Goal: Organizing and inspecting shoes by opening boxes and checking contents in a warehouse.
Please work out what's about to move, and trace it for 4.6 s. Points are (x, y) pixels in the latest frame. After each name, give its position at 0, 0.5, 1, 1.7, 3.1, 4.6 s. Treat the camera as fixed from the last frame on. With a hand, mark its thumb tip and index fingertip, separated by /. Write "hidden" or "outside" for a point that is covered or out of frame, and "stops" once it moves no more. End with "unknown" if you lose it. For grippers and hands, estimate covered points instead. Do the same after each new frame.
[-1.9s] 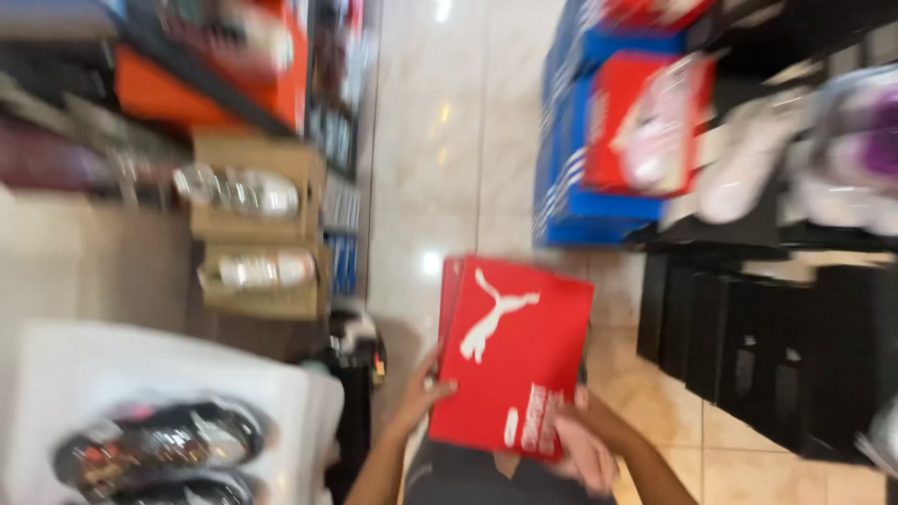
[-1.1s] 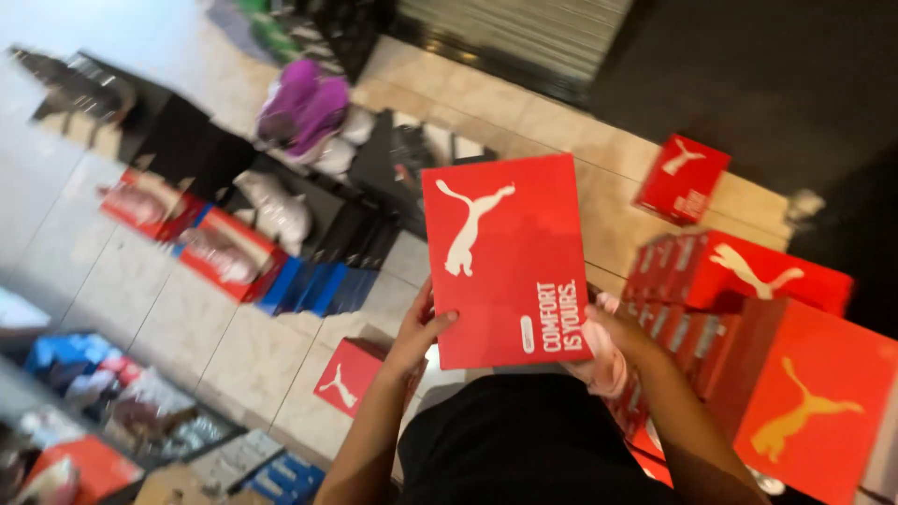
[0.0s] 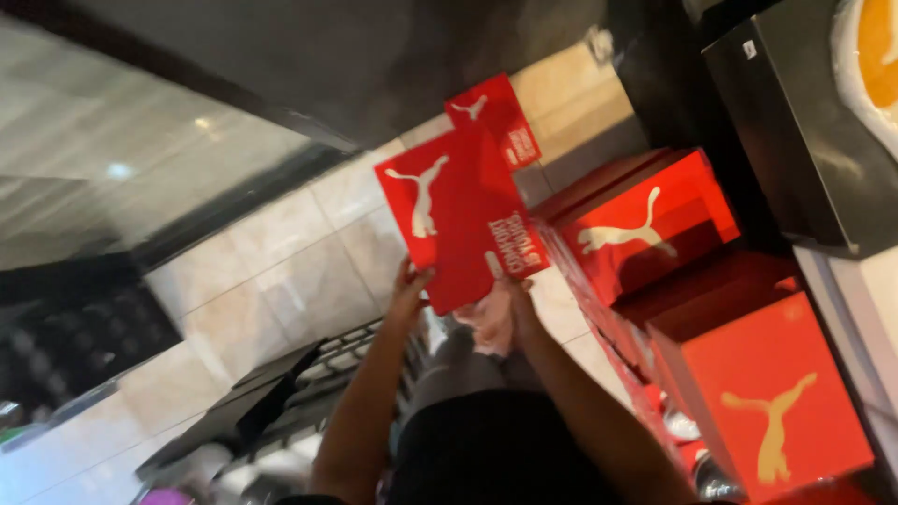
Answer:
red Puma shoebox: (462, 217) (482, 148) (495, 139) (502, 143) (469, 170) (469, 170)
pink cloth: (490, 320) (485, 221) (493, 198) (495, 202) (326, 498) outside
left hand: (431, 270)/(412, 255) (459, 187)/(446, 180) (469, 148)/(461, 154) (471, 150)/(473, 149) outside outside
right hand: (498, 274)/(482, 253) (518, 196)/(510, 199) (501, 175)/(505, 174) (506, 179)/(512, 183) outside/(315, 475) outside

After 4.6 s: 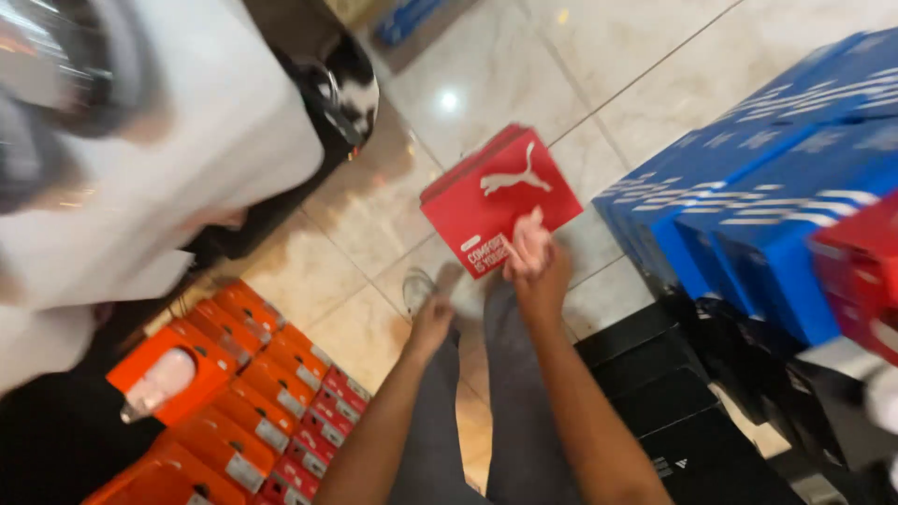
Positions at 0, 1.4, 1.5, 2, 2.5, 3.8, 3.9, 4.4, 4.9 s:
red Puma shoebox: (502, 203) (503, 193) (503, 197) (510, 214) (498, 384) outside outside outside outside
pink cloth: (528, 245) (524, 129) (553, 136) (594, 229) (612, 447) outside outside outside outside
left hand: (454, 309)/(451, 307) (466, 230)/(440, 230) (456, 223)/(445, 221) (453, 207)/(436, 211) (390, 352)/(399, 299) outside outside outside outside
right hand: (501, 254)/(524, 243) (531, 115)/(530, 109) (562, 119)/(562, 112) (604, 210)/(613, 203) (636, 427)/(627, 378) outside outside outside outside

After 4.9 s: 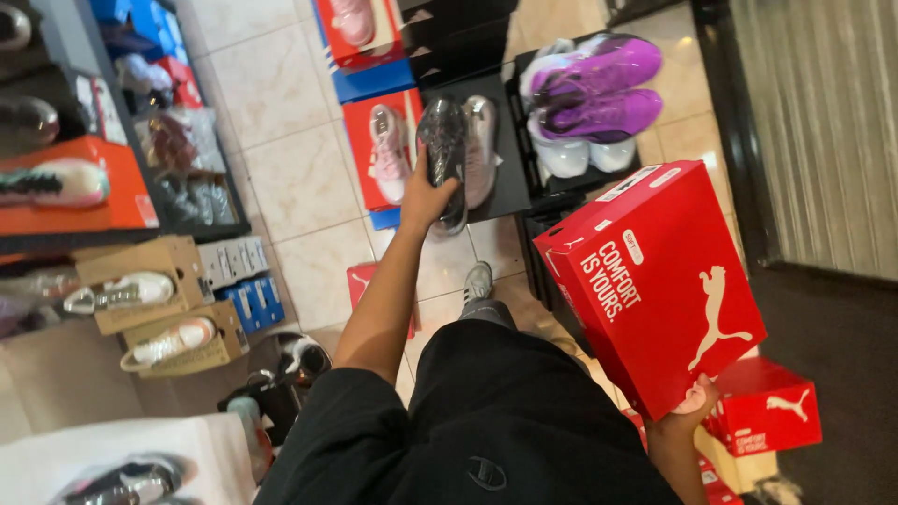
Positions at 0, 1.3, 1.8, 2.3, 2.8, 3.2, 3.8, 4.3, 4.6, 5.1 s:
red Puma shoebox: (657, 288) (658, 286) (684, 300) (679, 298) (674, 296) (672, 298) (674, 298) (668, 291) (660, 291) (676, 295)
pink cloth: (690, 400) (706, 375) (737, 303) (691, 234) (730, 263) (651, 278) (682, 304) (705, 321) (752, 310) (667, 385)
black plastic-wrapped sneaker: (443, 157) (423, 169) stops
left hand: (454, 185)/(421, 148) (636, 241)/(618, 216) (648, 266)/(625, 240) (641, 267)/(617, 231) (633, 255)/(608, 229) (618, 251)/(606, 232) (620, 248)/(607, 230) (620, 246)/(607, 228) (619, 246)/(605, 227) (628, 251)/(620, 225)
right hand: (701, 377)/(687, 354) (715, 361)/(716, 363) (679, 315)/(714, 290) (694, 241)/(708, 226) (726, 246)/(720, 246) (625, 320)/(628, 291) (649, 344)/(650, 316) (671, 356)/(672, 325) (754, 312)/(779, 305) (689, 376)/(689, 361)

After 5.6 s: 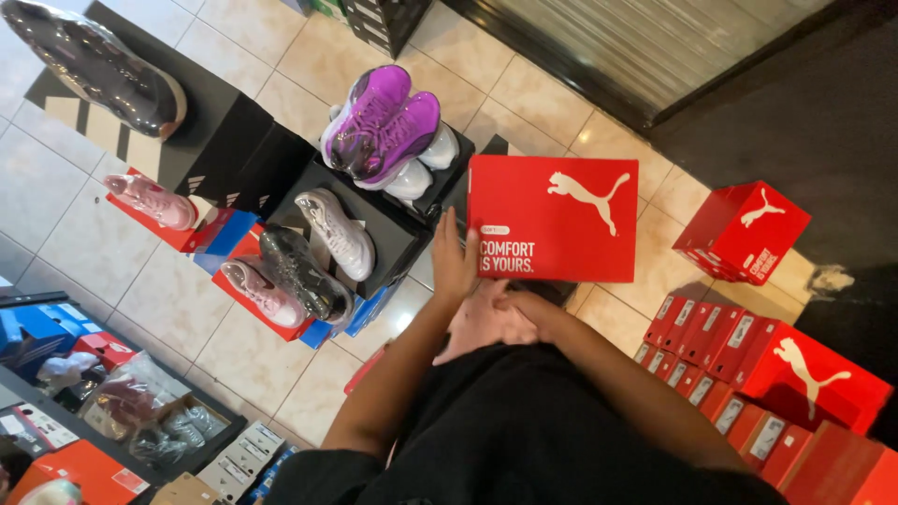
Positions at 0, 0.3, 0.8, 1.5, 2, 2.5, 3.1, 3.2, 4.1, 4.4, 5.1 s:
red Puma shoebox: (553, 219) (556, 221) (550, 221) (559, 209) (534, 195) (537, 194) (544, 194) (544, 196) (553, 233) (551, 239) (630, 238)
pink cloth: (484, 323) (522, 299) (451, 180) (467, 186) (591, 112) (566, 98) (605, 141) (565, 129) (448, 360) (456, 294) (535, 322)
left hand: (477, 241)/(457, 215) (497, 303)/(503, 273) (455, 205)/(462, 207) (476, 189)/(477, 181) (595, 143)/(587, 105) (570, 127)/(581, 95) (614, 157)/(637, 137) (568, 143)/(584, 120) (455, 333)/(468, 347) (478, 259)/(465, 255) (556, 292)/(551, 290)
right hand: (494, 303)/(495, 304) (538, 280)/(520, 285) (582, 229)/(632, 192) (649, 192)/(668, 141) (614, 169)/(623, 144) (614, 175)/(621, 148) (617, 181)/(626, 150) (621, 177)/(629, 151) (653, 220)/(640, 179) (616, 245)/(626, 228) (699, 288)/(704, 259)

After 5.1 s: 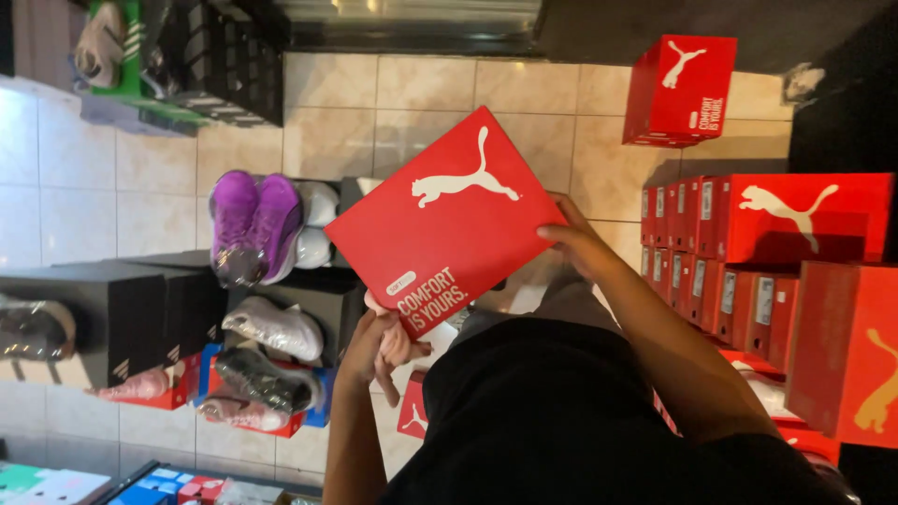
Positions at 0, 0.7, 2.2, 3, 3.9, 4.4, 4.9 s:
red Puma shoebox: (446, 222) (767, 61) (715, 78) (711, 68) stops
pink cloth: (394, 346) (576, 124) (615, 135) (634, 109) (648, 110) (652, 90) (723, 58)
left hand: (398, 311)/(403, 306) (612, 59)/(595, 65) (652, 107)/(637, 106) (669, 77)/(650, 82) (671, 73)/(655, 85) (657, 57)/(650, 75) (705, 71)/(694, 60)
right hand: (539, 229)/(541, 193) (871, 51)/(854, 30) (711, 134)/(699, 135) (700, 126)/(689, 128) (704, 122)/(695, 126) (681, 125)/(699, 148) (742, 30)/(735, 24)

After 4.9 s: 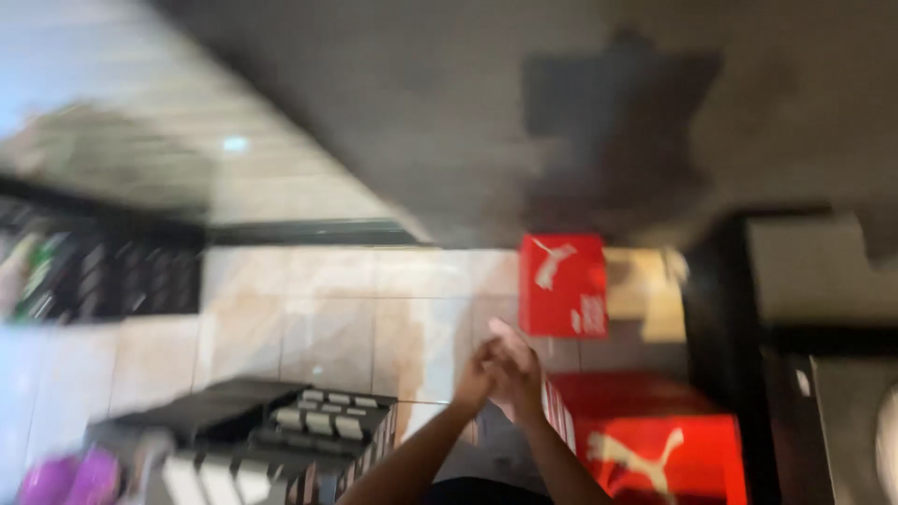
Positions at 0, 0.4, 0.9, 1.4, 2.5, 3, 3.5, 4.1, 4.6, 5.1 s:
pink cloth: (508, 358) (393, 469) outside outside outside outside outside outside outside outside
left hand: (501, 361)/(496, 342) outside/(383, 487) outside outside outside outside outside outside outside outside
right hand: (503, 352)/(508, 332) (405, 469)/(398, 456) outside outside outside outside outside outside outside/(264, 498) outside

